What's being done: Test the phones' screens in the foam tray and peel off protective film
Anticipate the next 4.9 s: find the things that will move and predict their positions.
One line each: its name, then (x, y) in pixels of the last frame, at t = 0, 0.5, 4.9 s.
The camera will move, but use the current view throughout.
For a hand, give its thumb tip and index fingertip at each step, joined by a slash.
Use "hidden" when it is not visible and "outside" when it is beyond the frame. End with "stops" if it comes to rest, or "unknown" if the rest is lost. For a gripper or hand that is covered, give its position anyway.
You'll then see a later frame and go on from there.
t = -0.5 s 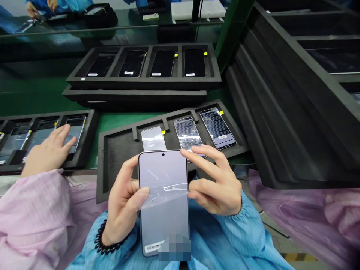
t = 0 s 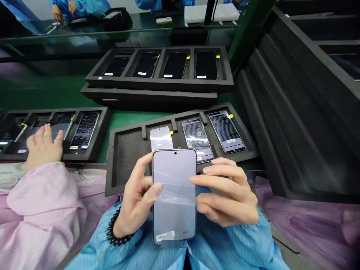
smartphone with lit screen: (174, 197) (185, 192) hidden
clear protective film with yellow tab: (174, 202) (155, 179) (177, 183)
left hand: (160, 180)/(158, 152) (179, 171)/(177, 152) unknown
right hand: (202, 209)/(198, 204) (199, 159)/(184, 160) (161, 209)/(162, 158)

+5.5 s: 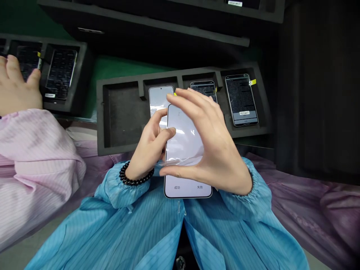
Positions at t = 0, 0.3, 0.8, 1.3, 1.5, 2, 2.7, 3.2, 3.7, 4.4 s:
smartphone with lit screen: (187, 151) (188, 153) (102, 112) (131, 116) stops
clear protective film with yellow tab: (183, 146) (185, 144) (102, 112) (131, 116) stops
left hand: (177, 127)/(177, 113) (177, 129)/(178, 114) (88, 97)/(80, 83) (65, 120)/(74, 96) (104, 155)/(103, 130) (120, 158)/(121, 133) (122, 156)/(123, 134) (116, 157)/(113, 131) (114, 157)/(110, 131) (114, 156)/(111, 132)
right hand: (157, 162)/(164, 101) (158, 156)/(167, 99) (211, 157)/(205, 96) (171, 131)/(164, 116) (169, 138)/(162, 130) (163, 148)/(158, 131) (164, 147)/(157, 130) (163, 146)/(156, 126) stops

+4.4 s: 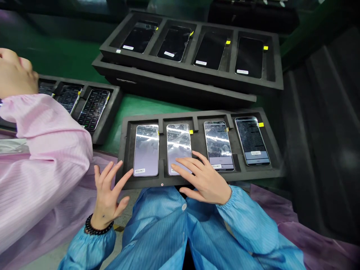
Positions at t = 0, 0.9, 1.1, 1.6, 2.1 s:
left hand: (128, 195)/(131, 171) (127, 189)/(134, 162) (143, 161)/(144, 140) (148, 163)/(152, 145) (136, 162)/(138, 143)
right hand: (178, 190)/(171, 166) (192, 183)/(190, 180) (200, 156)/(193, 152) (190, 154)/(186, 143) (254, 150)/(253, 131)

